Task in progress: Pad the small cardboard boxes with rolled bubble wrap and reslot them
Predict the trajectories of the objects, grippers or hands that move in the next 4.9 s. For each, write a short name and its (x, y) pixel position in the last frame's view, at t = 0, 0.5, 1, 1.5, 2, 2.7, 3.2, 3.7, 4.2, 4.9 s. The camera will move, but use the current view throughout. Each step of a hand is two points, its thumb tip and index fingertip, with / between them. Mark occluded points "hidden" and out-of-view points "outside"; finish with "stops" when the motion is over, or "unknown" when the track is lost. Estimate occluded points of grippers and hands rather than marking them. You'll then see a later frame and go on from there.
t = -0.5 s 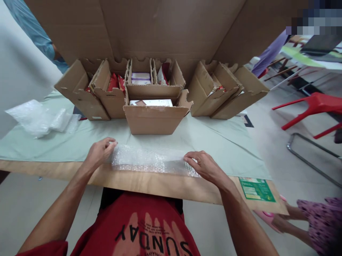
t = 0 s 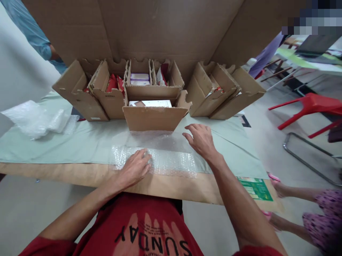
long bubble wrap sheet: (156, 155) (156, 156) (153, 158) (157, 159) (160, 161) (158, 158) (158, 159) (164, 183) (163, 203) (156, 189)
left hand: (149, 164)/(152, 157) (152, 169)/(154, 168) (120, 151)/(116, 138) (129, 167)/(129, 151) (125, 175)/(133, 166) (126, 151)/(123, 144) (120, 154)/(116, 157) (142, 137)/(142, 141) (157, 166)/(167, 163) (151, 183)/(159, 180)
right hand: (185, 133)/(183, 133) (175, 165)/(170, 161) (184, 154)/(187, 143) (197, 167)/(198, 155) (202, 178)/(199, 176) (196, 165)/(195, 160) (191, 160)/(193, 162) (181, 207)/(179, 186) (174, 240)/(167, 218) (169, 244)/(158, 223)

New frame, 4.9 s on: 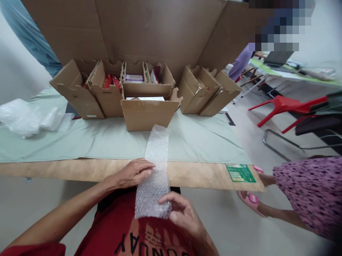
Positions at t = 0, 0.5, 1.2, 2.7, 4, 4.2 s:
long bubble wrap sheet: (156, 174) (158, 149) (158, 148) (153, 155) (173, 98) (174, 99)
left hand: (150, 170)/(157, 168) (145, 159)/(148, 147) (152, 170)/(153, 160) (153, 157)/(154, 153) (145, 148)/(149, 146) (145, 148)/(149, 146)
right hand: (171, 216)/(159, 203) (167, 151)/(168, 144) (164, 167)/(158, 164) (157, 163)/(155, 160) (177, 94)/(178, 94) (173, 95)/(174, 97)

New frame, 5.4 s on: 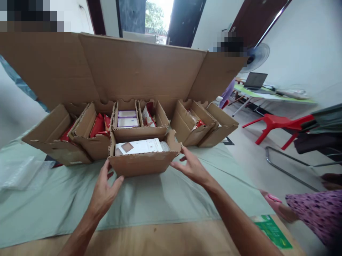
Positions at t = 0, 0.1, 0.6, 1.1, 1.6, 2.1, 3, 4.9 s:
long bubble wrap sheet: (165, 146) (165, 146) (164, 169) (193, 209) (195, 207) hidden hidden hidden
small cardboard box with white carton: (143, 156) (144, 155) (135, 173) (167, 205) (173, 199) (205, 176) (182, 141) (176, 127)
small cardboard box with red-white pouches: (153, 115) (153, 115) (153, 115) (153, 115) (153, 115) (153, 115) (153, 115) (197, 208)
left hand: (120, 172)/(112, 158) (128, 169)/(119, 155) (116, 198)/(106, 179) (137, 206)/(133, 187) (142, 203)/(136, 186) (154, 192)/(152, 172) (154, 191)/(155, 173) (135, 177)/(137, 168)
right hand: (170, 162)/(170, 147) (163, 161)/(164, 148) (164, 193)/(168, 168) (192, 235)/(207, 204) (187, 227)/(207, 191) (206, 197)/(244, 187) (173, 152)/(204, 145) (247, 249)/(260, 219)

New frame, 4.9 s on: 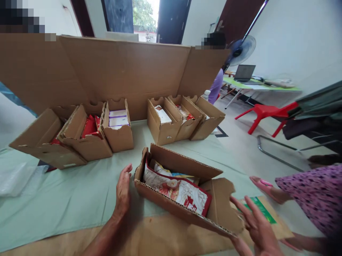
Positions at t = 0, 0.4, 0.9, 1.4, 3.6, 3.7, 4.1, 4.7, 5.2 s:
small cardboard box with red-white pouches: (182, 192) (170, 181) (144, 155) (152, 150) (144, 156) stops
squarish bubble wrap sheet: hidden hidden hidden hidden (134, 207) (138, 206) (141, 212) (153, 228) (158, 228)
left hand: (128, 172)/(131, 164) (125, 203)/(125, 188) (120, 176)/(113, 166) (129, 176)/(122, 165) (120, 204)/(125, 202) (119, 209)/(124, 208) (126, 215)/(131, 211) (121, 208)/(120, 194) (131, 199)/(135, 190)
right hand: (231, 225)/(242, 197) (184, 203)/(183, 189) (161, 170)/(162, 164) (165, 165)/(166, 161) (146, 216)/(155, 187) (162, 197)/(162, 184) (157, 221)/(162, 198) (176, 212)/(176, 220) (191, 248)/(182, 244)

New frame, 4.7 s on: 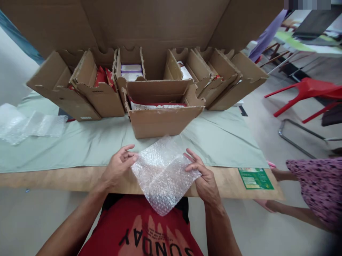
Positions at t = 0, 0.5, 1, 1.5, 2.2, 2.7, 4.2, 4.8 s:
squarish bubble wrap sheet: (165, 174) (168, 175) (163, 182) (163, 171) (165, 170) (166, 169) (172, 162) (169, 165)
left hand: (137, 156)/(136, 147) (146, 152)/(149, 146) (139, 162)/(140, 152) (136, 152)/(137, 142) (152, 169)/(153, 152) (144, 205)/(155, 178) (146, 152)/(148, 151) (148, 148)/(149, 137)
right hand: (187, 166)/(185, 172) (196, 192)/(189, 188) (187, 193)/(178, 191) (202, 193)/(188, 177) (183, 169)/(185, 156) (193, 201)/(186, 185) (189, 162)/(190, 158) (182, 174)/(188, 157)

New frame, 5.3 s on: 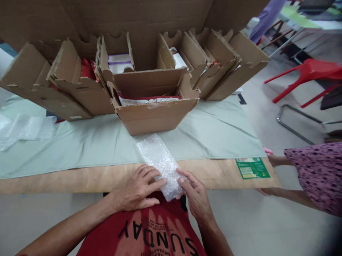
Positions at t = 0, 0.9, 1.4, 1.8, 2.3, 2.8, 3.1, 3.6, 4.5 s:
small cardboard box with red-white pouches: (154, 108) (154, 108) (154, 108) (154, 108) (154, 108) (154, 108) (153, 102) (151, 95) (139, 135)
squarish bubble wrap sheet: (162, 165) (157, 160) (157, 164) (157, 166) (161, 177) (208, 34) (138, 83) (137, 83) (129, 125)
left hand: (159, 200)/(167, 185) (152, 177)/(155, 168) (152, 179)/(154, 167) (149, 164)/(149, 160) (151, 177)/(156, 158) (134, 104)/(130, 82) (148, 109)/(144, 105) (130, 103)/(124, 80) (118, 155)/(97, 133)
right hand: (179, 177)/(174, 171) (164, 164)/(163, 152) (167, 174)/(158, 168) (161, 165)/(164, 152) (166, 181)/(164, 163) (214, 76)/(213, 64) (150, 87)/(152, 89) (173, 75)/(159, 72) (169, 148)/(178, 118)

